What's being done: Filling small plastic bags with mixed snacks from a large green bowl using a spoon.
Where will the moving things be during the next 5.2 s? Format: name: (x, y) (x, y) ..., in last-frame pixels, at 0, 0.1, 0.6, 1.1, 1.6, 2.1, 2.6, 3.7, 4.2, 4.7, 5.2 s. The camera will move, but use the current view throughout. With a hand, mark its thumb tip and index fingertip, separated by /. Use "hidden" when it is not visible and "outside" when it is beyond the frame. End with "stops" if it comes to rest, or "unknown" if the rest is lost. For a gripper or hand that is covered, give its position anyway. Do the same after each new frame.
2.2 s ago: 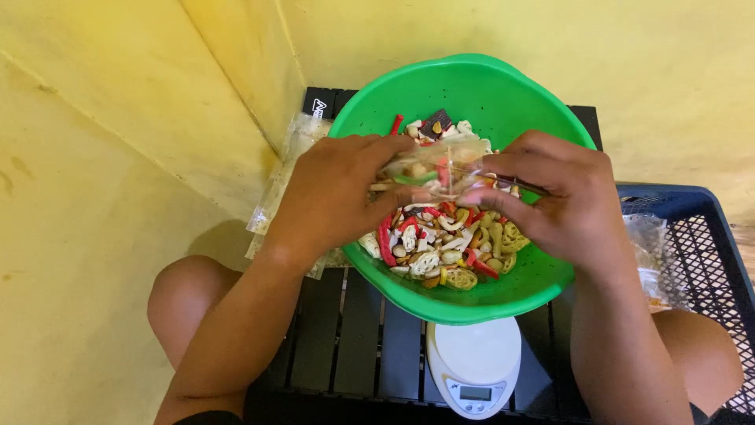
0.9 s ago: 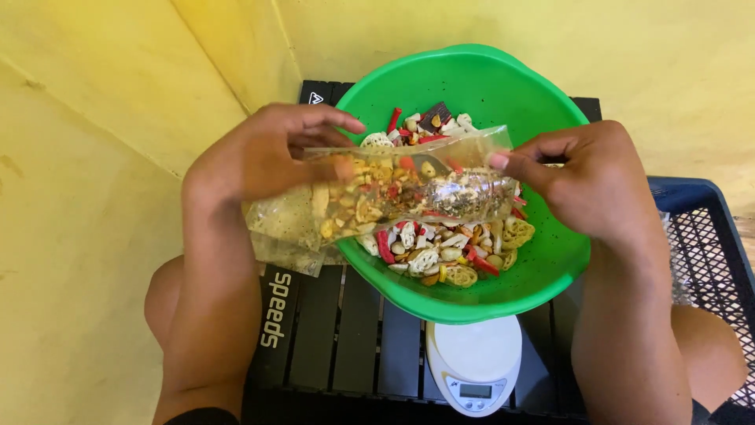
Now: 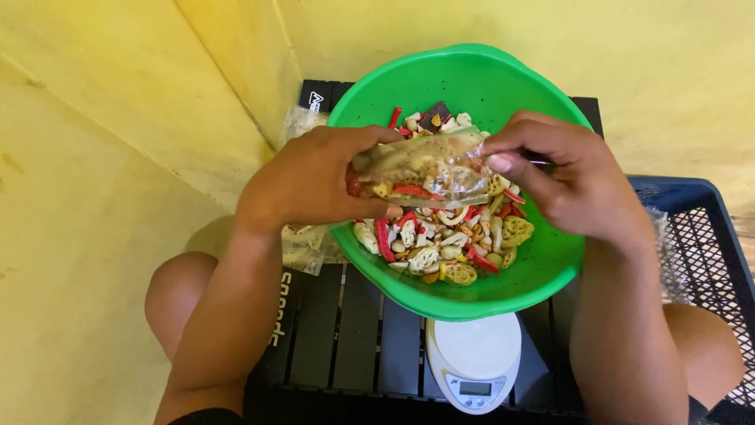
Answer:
clear plastic snack bag: (419, 170) (410, 169) (405, 159) (403, 168) (404, 168) (417, 177) (421, 174) (405, 181) (389, 171) (421, 176) (413, 169)
metal spoon: (491, 159) (487, 153) (477, 136) (478, 161) (482, 154) (456, 173) (471, 161) (470, 186) (480, 182) (483, 172) (476, 182)
left hand: (396, 216)/(403, 142) (389, 215)/(398, 144) (394, 209)/(382, 131) (382, 205)/(389, 138) (383, 194)/(383, 137) (404, 205)/(403, 140) (413, 212)/(407, 137) (389, 204)/(390, 153) (375, 204)/(370, 140) (412, 206)/(405, 148) (406, 201)/(393, 148)
right hand: (493, 159)/(476, 151) (506, 159)/(487, 150) (513, 144)/(501, 138) (520, 163)/(505, 160) (519, 164)/(507, 151) (473, 181)/(478, 183) (486, 166)/(490, 170) (476, 186)/(474, 183) (506, 174)/(506, 175) (505, 176)/(510, 171) (506, 188)/(506, 187)

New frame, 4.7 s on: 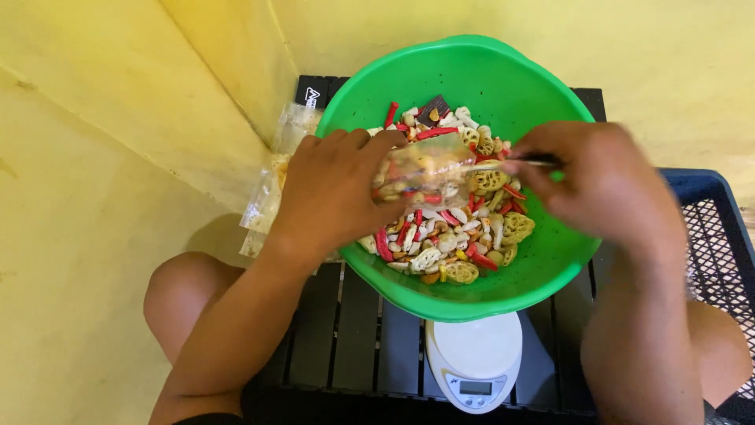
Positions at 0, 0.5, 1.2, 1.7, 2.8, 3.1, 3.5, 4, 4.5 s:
clear plastic snack bag: (418, 172) (409, 166) (410, 171) (404, 161) (407, 177) (409, 162) (402, 162) stops
metal spoon: (481, 166) (473, 178) (501, 195) (485, 192) (471, 168) (482, 176) (514, 149) (473, 156) (472, 202)
left hand: (409, 203)/(400, 143) (402, 198)/(388, 144) (402, 206)/(394, 139) (398, 200)/(383, 132) (378, 216)/(384, 125) (389, 191)/(386, 135) (387, 200)/(381, 133) (379, 202)/(385, 136) (384, 197)/(381, 134)
right hand: (504, 171)/(510, 165) (505, 183)/(505, 183) (517, 194)/(504, 199) (497, 194)/(494, 197) (500, 173)/(490, 168) (521, 185)/(507, 176) (549, 149)/(543, 144) (494, 152)/(481, 160) (484, 192)/(478, 195)

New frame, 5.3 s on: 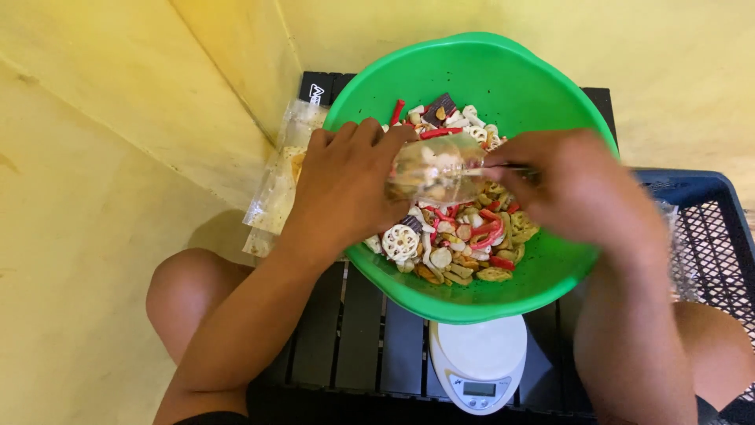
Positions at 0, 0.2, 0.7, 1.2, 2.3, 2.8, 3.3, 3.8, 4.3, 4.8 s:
clear plastic snack bag: (429, 171) (427, 164) (422, 150) (410, 159) (408, 156) (404, 160) (425, 175) (428, 160) (402, 157) (407, 170)
metal spoon: (472, 171) (458, 165) (509, 155) (536, 114) (476, 185) (498, 168) (481, 138) (469, 169) (519, 144) (505, 167)
left hand: (403, 203)/(411, 136) (410, 196)/(407, 127) (401, 176)/(390, 124) (387, 185)/(384, 128) (389, 185)/(382, 128) (383, 189)/(378, 131) (385, 229)/(403, 124) (383, 200)/(396, 116) (371, 198)/(376, 128) (377, 197)/(388, 139)
right hand: (487, 177)/(480, 164) (501, 174)/(484, 173) (544, 165)/(539, 174) (591, 124)/(571, 114) (483, 171)/(486, 178) (515, 155)/(518, 160) (497, 142)/(494, 136) (502, 176)/(493, 169) (561, 152)/(558, 149) (543, 161)/(509, 161)

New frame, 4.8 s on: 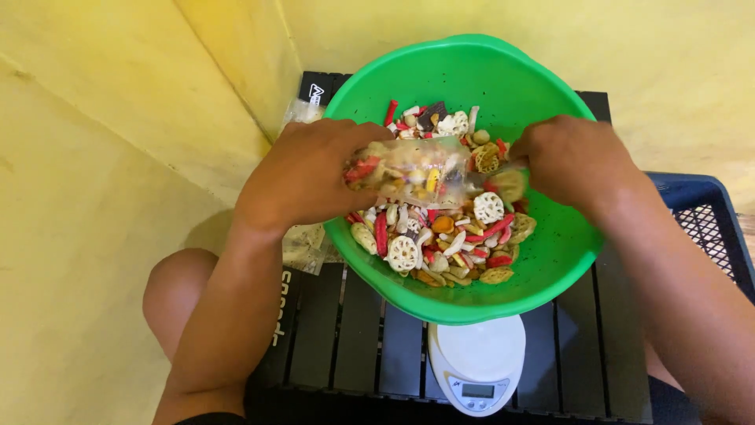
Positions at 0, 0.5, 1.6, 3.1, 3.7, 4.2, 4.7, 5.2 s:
clear plastic snack bag: (408, 170) (411, 172) (423, 167) (405, 157) (414, 169) (424, 130) (411, 152) (404, 164)
metal spoon: (505, 168) (483, 201) (480, 154) (488, 202) (539, 161) (512, 140) (518, 151) (522, 144)
left hand: (378, 197)/(389, 138) (379, 196)/(390, 134) (400, 202)/(409, 136) (376, 194)/(380, 123) (390, 201)/(394, 141) (396, 180)/(394, 101) (383, 191)/(384, 127) (374, 194)/(382, 130)
right hand: (543, 161)/(508, 161) (488, 197)/(477, 204) (503, 157)/(496, 152) (491, 204)/(489, 201) (557, 160)/(560, 160) (558, 149)/(548, 148) (556, 158)/(550, 172) (571, 140)/(549, 141)

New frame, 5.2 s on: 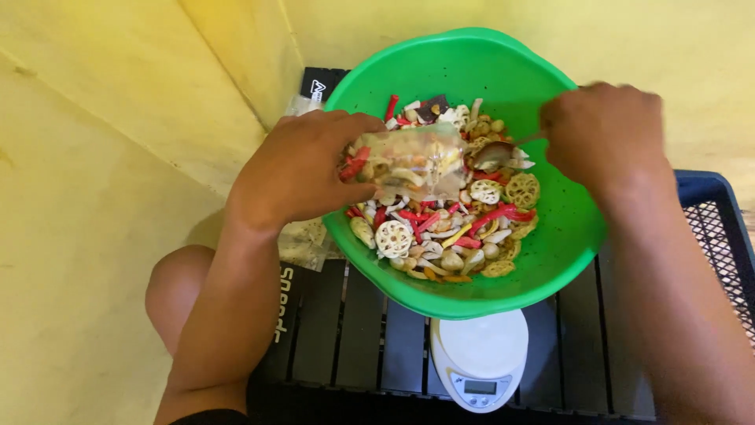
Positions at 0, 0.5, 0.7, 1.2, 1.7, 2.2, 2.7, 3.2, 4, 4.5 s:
clear plastic snack bag: (405, 162) (408, 161) (405, 161) (406, 157) (432, 153) (418, 142) (407, 147) (410, 144) (406, 143) (405, 148)
metal spoon: (524, 141) (468, 191) (473, 184) (527, 157) (484, 149) (495, 154) (533, 141) (515, 160) (486, 190) (524, 169)
left hand: (375, 191)/(383, 127) (381, 190)/(385, 130) (374, 191)/(382, 129) (379, 188)/(381, 123) (412, 194)/(407, 128) (395, 183)/(389, 119) (381, 185)/(382, 120) (384, 181)/(386, 118) (382, 181)/(381, 117) (379, 186)/(377, 117)
right hand: (573, 136)/(551, 138) (477, 179)/(472, 177) (485, 171)/(479, 167) (549, 153)/(554, 149) (505, 151)/(498, 148) (528, 159)/(520, 159) (579, 131)/(563, 132) (483, 129)/(488, 127) (490, 176)/(479, 181) (542, 162)/(548, 161)

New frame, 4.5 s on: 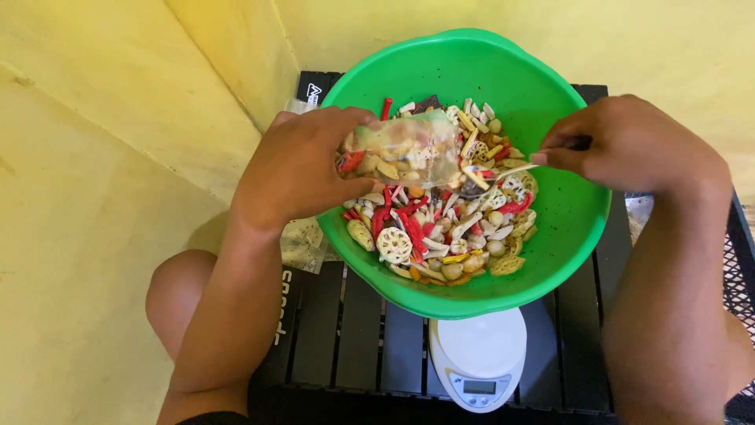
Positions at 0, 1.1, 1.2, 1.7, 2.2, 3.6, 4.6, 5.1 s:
clear plastic snack bag: (400, 150) (399, 138) (401, 144) (403, 152) (400, 152) (428, 163) (411, 161) (411, 162)
metal spoon: (519, 169) (546, 171) (523, 176) (496, 187) (497, 186) (527, 132) (525, 174) (500, 197)
left hand: (374, 188)/(372, 120) (383, 184)/(374, 112) (378, 184)/(378, 119) (383, 186)/(382, 123) (380, 188)/(380, 124) (405, 196)/(401, 130) (395, 201)/(393, 128) (398, 199)/(394, 130)
right hand: (536, 161)/(543, 161) (581, 168)/(573, 162) (570, 180)/(532, 174) (517, 196)/(527, 208) (516, 179)/(506, 180) (556, 123)/(558, 121) (550, 168)/(540, 166) (523, 186)/(509, 195)

